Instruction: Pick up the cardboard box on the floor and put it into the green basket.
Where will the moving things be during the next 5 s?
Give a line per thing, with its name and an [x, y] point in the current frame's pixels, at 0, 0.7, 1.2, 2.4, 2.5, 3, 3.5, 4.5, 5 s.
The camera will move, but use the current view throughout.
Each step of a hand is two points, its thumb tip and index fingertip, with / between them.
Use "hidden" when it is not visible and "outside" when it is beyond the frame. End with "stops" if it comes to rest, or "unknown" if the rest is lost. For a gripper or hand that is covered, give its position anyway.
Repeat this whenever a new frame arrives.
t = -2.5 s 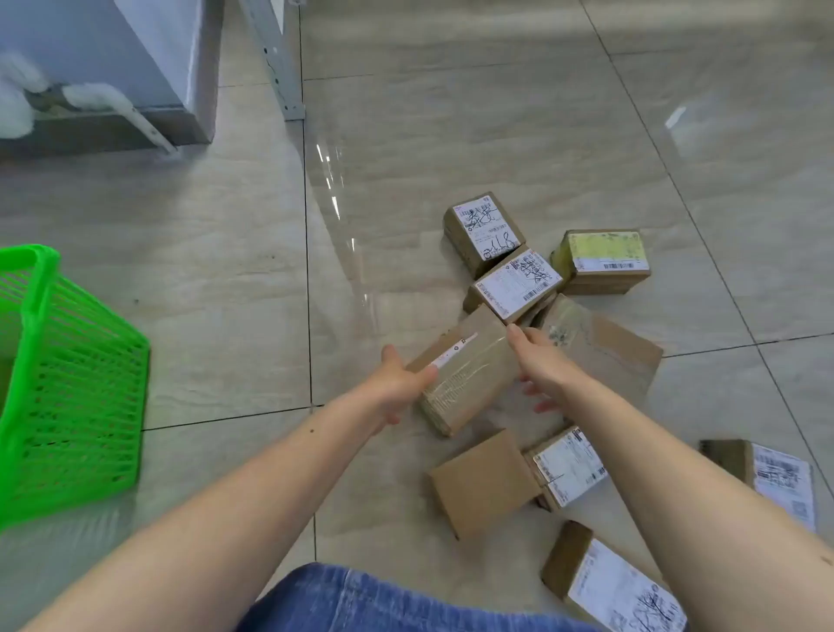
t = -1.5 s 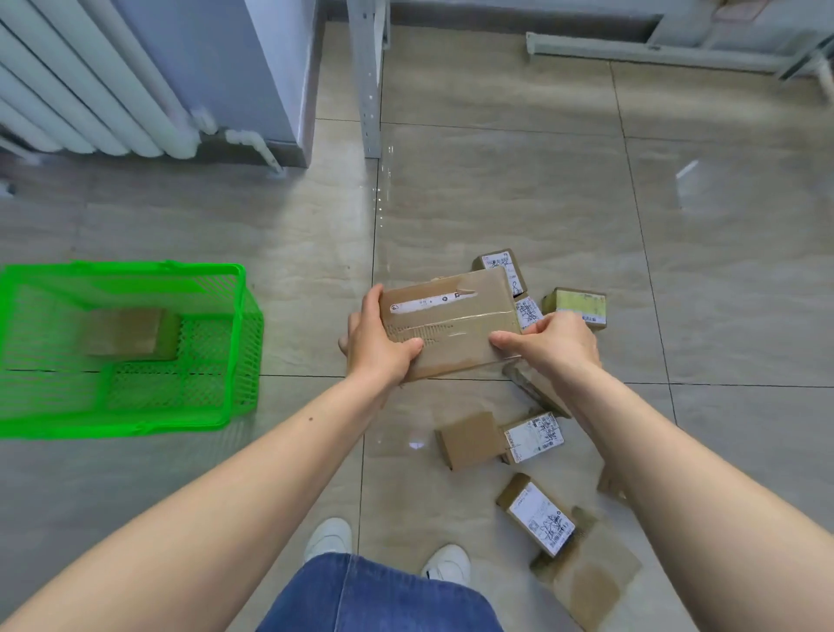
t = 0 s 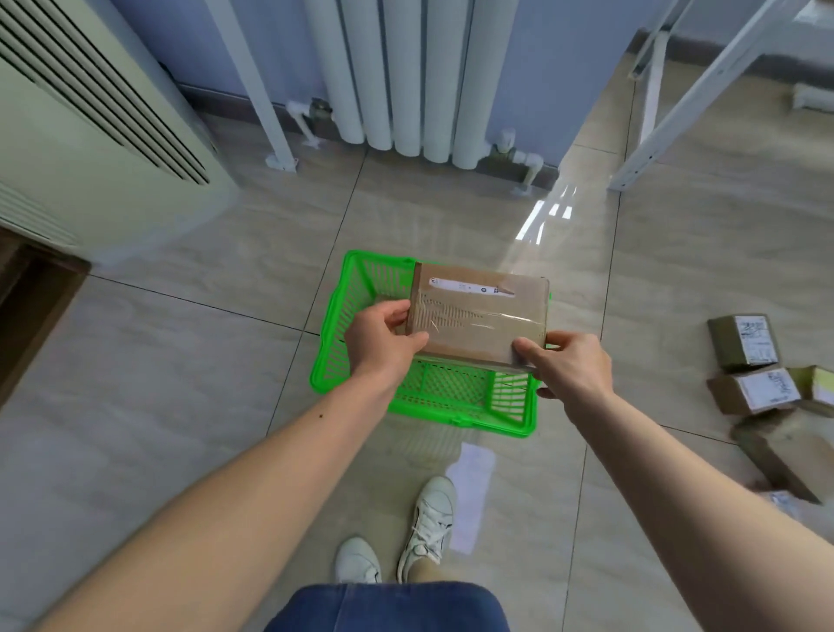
taped cardboard box with white label strip: [478, 317] [462, 337] [461, 330] stops
cardboard box with torn corrugated top: [790, 453] [790, 453] [790, 453] [790, 453] [790, 453] [790, 453] [790, 453] [790, 453] [816, 458]
left hand: [429, 339]/[409, 304] [433, 349]/[424, 339] [435, 338]/[430, 327] [536, 354]/[516, 334] [589, 378]/[565, 352] outside outside [804, 457]/[777, 428] [799, 445]/[779, 435]
right hand: [511, 337]/[520, 348] [482, 349]/[483, 360] [479, 340]/[481, 349] [610, 385]/[616, 388] [669, 419]/[673, 422] outside outside outside outside/[826, 489]

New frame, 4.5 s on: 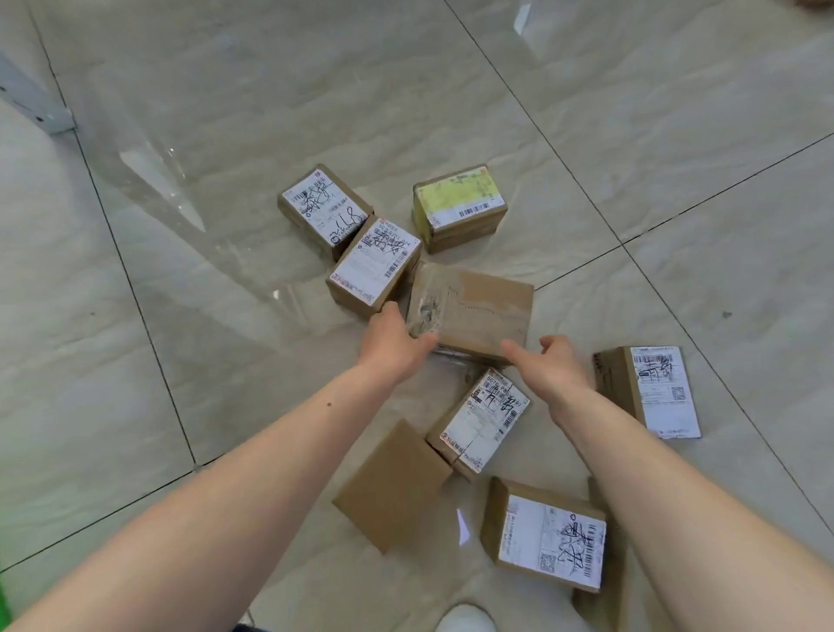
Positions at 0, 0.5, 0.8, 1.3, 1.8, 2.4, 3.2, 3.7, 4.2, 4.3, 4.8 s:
cardboard box with torn corrugated top: [472, 313] [474, 308] [492, 274] hidden hidden hidden hidden outside outside outside outside
left hand: [434, 332]/[397, 312] [431, 315]/[415, 315] [420, 277]/[402, 288] unknown
right hand: [502, 335]/[540, 336] [511, 326]/[513, 336] [541, 303]/[555, 313] unknown

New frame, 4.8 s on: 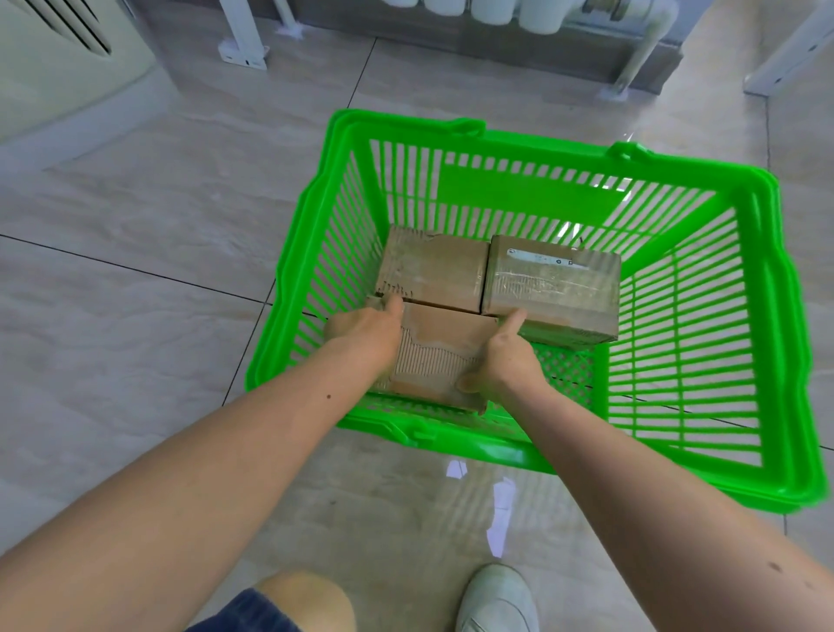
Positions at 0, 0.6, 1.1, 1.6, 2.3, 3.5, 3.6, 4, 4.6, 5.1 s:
cardboard box with torn corrugated top: [435, 354] [425, 341] stops
left hand: [378, 354]/[388, 301] [389, 328]/[371, 317] unknown
right hand: [470, 381]/[530, 307] [590, 349]/[599, 340] unknown

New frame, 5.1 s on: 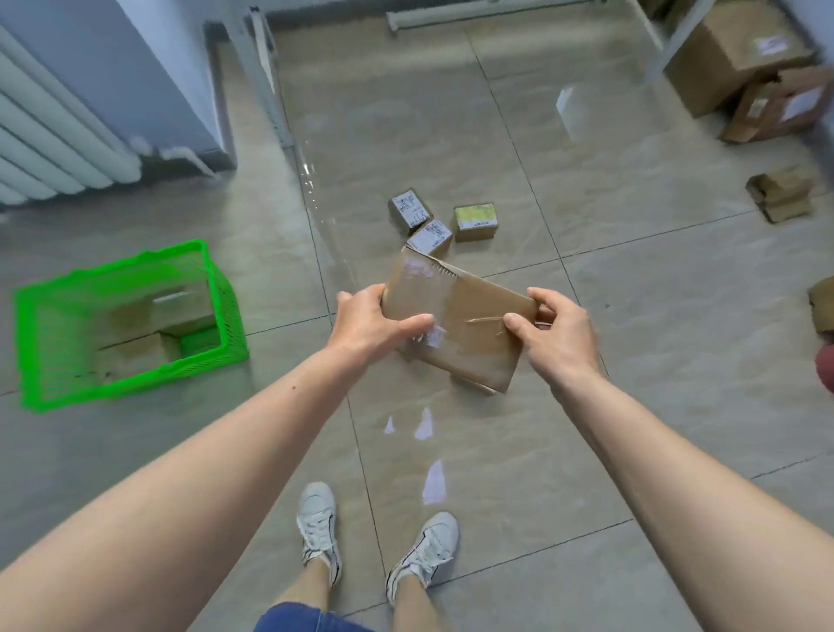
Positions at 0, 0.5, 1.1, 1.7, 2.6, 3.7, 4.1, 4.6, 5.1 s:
flat two-tone taped cardboard box: [459, 319] [105, 307] outside [136, 317] [183, 342] [189, 333] stops
left hand: [431, 315]/[411, 303] [74, 316]/[80, 318] outside [124, 339]/[96, 310] [170, 358]/[148, 327] [153, 343]/[144, 337] [103, 302]/[101, 302] [167, 203]/[168, 206] [322, 186]/[319, 192]
right hand: [505, 315]/[526, 287] [154, 308]/[182, 260] [31, 288]/[60, 249] [156, 324]/[173, 279] [207, 334]/[217, 300] [190, 334]/[199, 326] [178, 303]/[200, 296] [269, 233]/[298, 233] [417, 232]/[443, 234]

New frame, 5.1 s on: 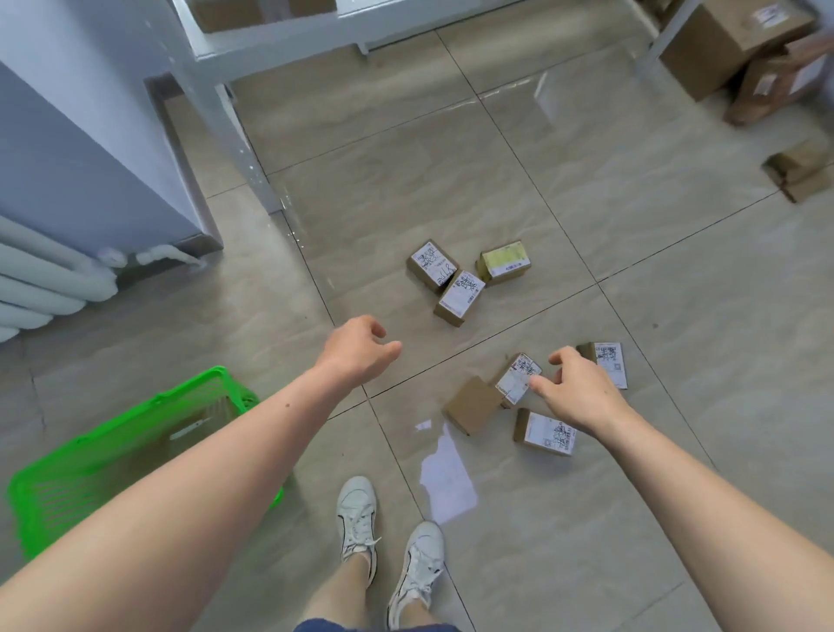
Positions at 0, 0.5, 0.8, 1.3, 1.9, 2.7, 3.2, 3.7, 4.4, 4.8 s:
small plain brown cardboard box: [472, 405] [472, 405] [472, 405] [467, 396] [436, 361] [224, 445] outside outside [100, 490] [107, 485]
left hand: [402, 343]/[389, 337] [465, 400]/[448, 370] [463, 410]/[450, 378] [458, 404]/[450, 397] [429, 377]/[419, 356] [203, 503]/[187, 467] outside outside [62, 517]/[53, 492] [58, 520]/[63, 498]
right hand: [530, 375]/[550, 360] [503, 404]/[525, 383] [485, 401]/[502, 386] [476, 392]/[487, 386] [445, 366]/[459, 350] [216, 474]/[241, 397] outside outside [95, 508]/[110, 470] [105, 501]/[123, 465]

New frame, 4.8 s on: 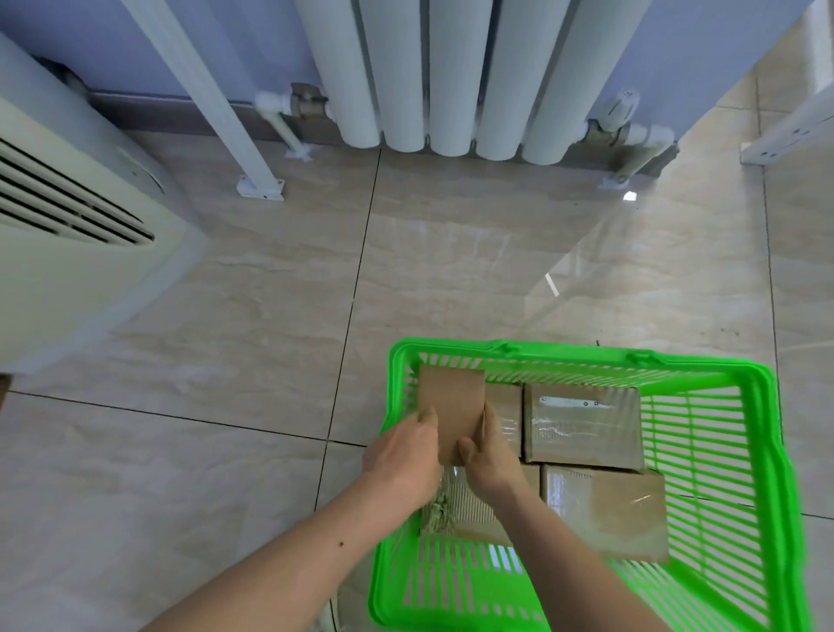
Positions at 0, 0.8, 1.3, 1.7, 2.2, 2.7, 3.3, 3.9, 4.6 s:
left hand: [430, 444]/[430, 408] outside/[786, 543] unknown
right hand: [463, 443]/[485, 400] outside unknown

